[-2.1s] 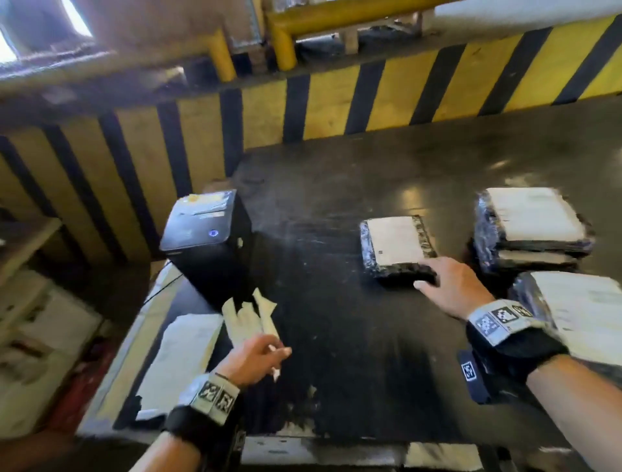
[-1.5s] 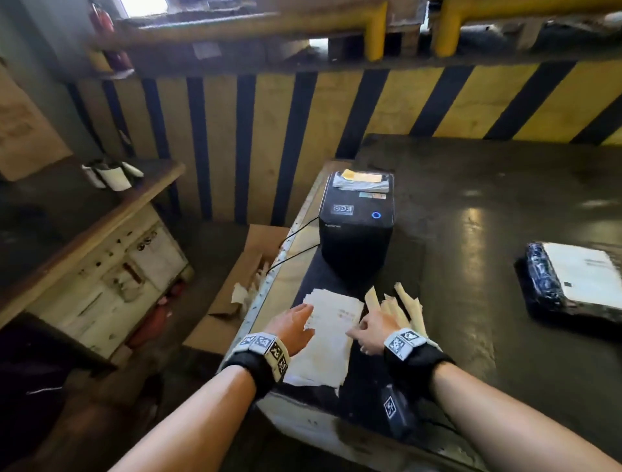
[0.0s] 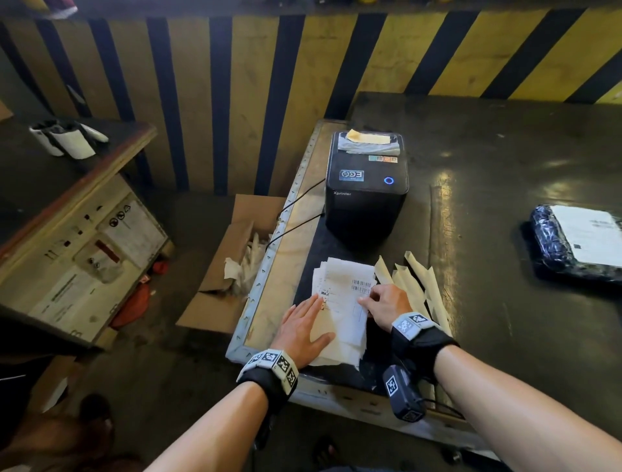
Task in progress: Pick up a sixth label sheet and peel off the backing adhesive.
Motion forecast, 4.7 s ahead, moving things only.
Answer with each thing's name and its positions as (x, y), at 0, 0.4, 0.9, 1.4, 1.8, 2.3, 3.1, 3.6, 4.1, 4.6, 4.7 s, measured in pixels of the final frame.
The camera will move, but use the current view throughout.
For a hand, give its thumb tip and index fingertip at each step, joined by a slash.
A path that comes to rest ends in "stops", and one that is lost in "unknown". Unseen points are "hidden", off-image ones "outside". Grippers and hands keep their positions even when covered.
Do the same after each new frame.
white shipping label: (346, 304) (347, 301) (369, 268) (398, 254) (417, 239) (424, 228) (489, 255) (458, 236) (475, 215) (507, 235) (506, 249)
cream label backing paper: hidden hidden hidden hidden hidden hidden hidden hidden (417, 195) (336, 213) (340, 215)
left hand: (333, 330)/(320, 291) (334, 330)/(320, 290) (334, 277)/(326, 248) (387, 206)/(390, 208) (418, 190)/(423, 192) (425, 177)/(434, 177) (471, 187)/(458, 196) (453, 190)/(453, 193) (384, 178)/(387, 174) (316, 184)/(317, 182) (326, 181)/(327, 179)
right hand: (359, 297)/(366, 305) (363, 291)/(373, 307) (388, 260)/(386, 262) (428, 232)/(430, 235) (472, 212)/(467, 215) (490, 203)/(480, 214) (458, 203)/(453, 209) (467, 200)/(470, 192) (507, 219)/(511, 214) (538, 203)/(543, 197) (498, 216)/(500, 207)

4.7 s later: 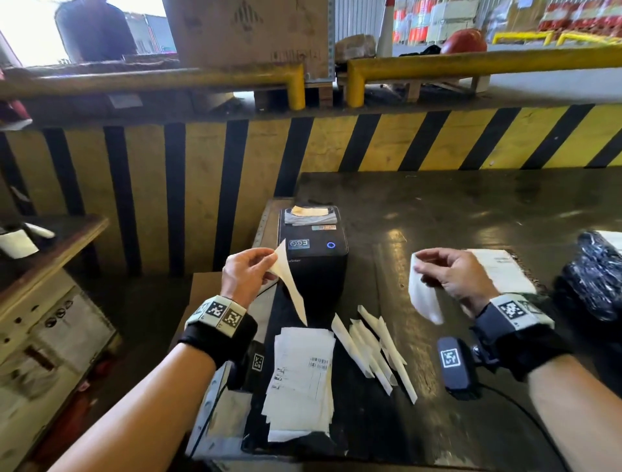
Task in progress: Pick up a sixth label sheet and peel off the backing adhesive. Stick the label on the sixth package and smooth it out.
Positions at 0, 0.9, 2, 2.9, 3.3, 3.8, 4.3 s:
white shipping label: (424, 290) (367, 276) (525, 242) (502, 268) stops
left hand: (273, 253)/(274, 251) (359, 240)/(359, 241) (493, 242)/(491, 233) (475, 266)/(472, 261) (475, 266)/(470, 261) (494, 282)/(492, 271) (493, 297)/(492, 278)
right hand: (413, 265)/(412, 258) (369, 280)/(375, 279) (541, 243)/(539, 238) (519, 265)/(513, 262) (519, 268)/(515, 268) (502, 252)/(494, 245) (498, 258)/(488, 259)

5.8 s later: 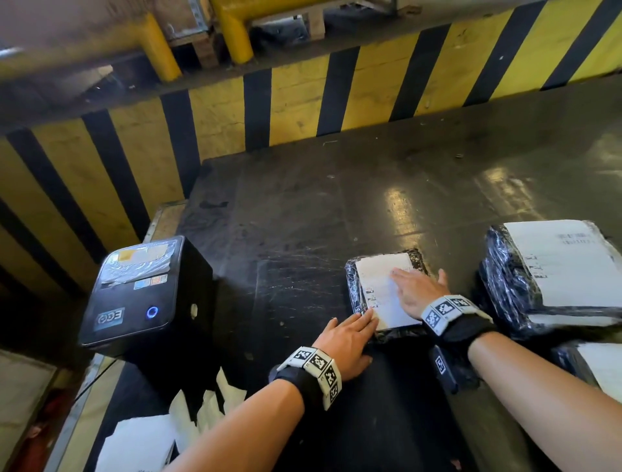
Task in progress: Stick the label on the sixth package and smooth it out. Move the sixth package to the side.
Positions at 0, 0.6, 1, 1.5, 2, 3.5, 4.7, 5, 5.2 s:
right hand: (403, 285)/(390, 273) (405, 286)/(394, 279) (415, 294)/(403, 277) (415, 304)/(408, 285) (426, 315)/(414, 298) unknown

